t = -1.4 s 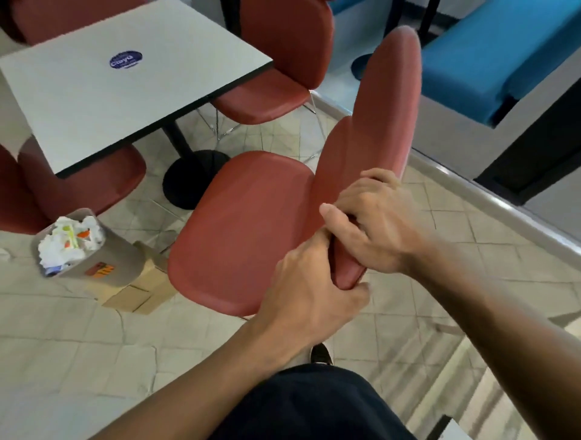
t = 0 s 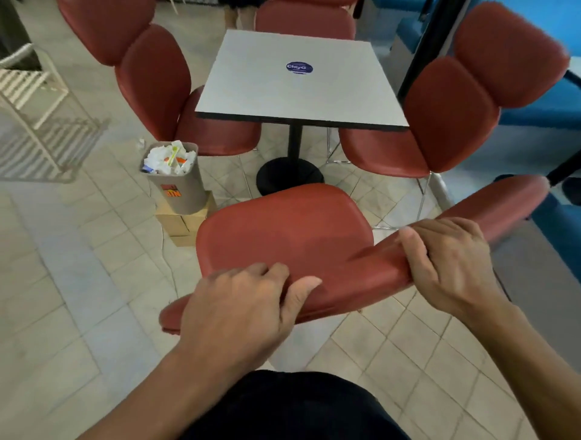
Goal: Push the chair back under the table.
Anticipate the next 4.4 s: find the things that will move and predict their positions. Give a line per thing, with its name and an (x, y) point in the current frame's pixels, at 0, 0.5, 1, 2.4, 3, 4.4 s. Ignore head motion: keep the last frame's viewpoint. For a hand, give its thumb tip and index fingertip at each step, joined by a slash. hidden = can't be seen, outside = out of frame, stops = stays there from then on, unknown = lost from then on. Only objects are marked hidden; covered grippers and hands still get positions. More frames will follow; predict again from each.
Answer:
red padded chair: (318, 259) (337, 275) (348, 277) (336, 241) (322, 212) (310, 177)
left hand: (314, 271)/(281, 291) (293, 266)/(260, 300) (284, 269)/(260, 301) (276, 225)/(266, 244) (265, 181)/(257, 203) (261, 145)/(253, 166)
right hand: (408, 224)/(399, 249) (409, 219)/(418, 259) (397, 237)/(415, 270) (383, 207)/(396, 241) (363, 172)/(379, 202) (370, 147)/(375, 173)

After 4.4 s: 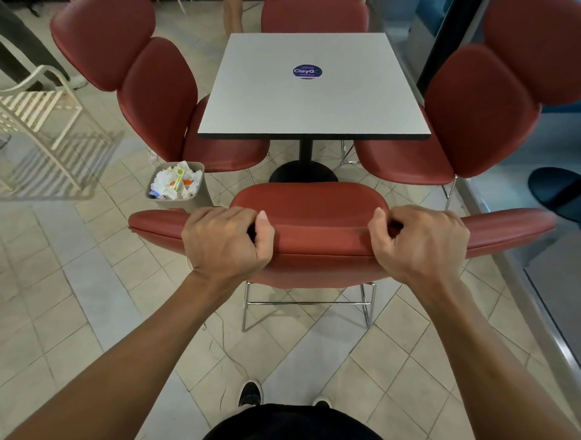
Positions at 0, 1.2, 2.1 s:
red padded chair: (313, 243) (296, 230) (251, 202)
left hand: (255, 209)/(249, 229) (254, 191)/(245, 213) (206, 178)/(193, 199)
right hand: (386, 205)/(392, 234) (373, 200)/(384, 221) (198, 177)/(219, 208)

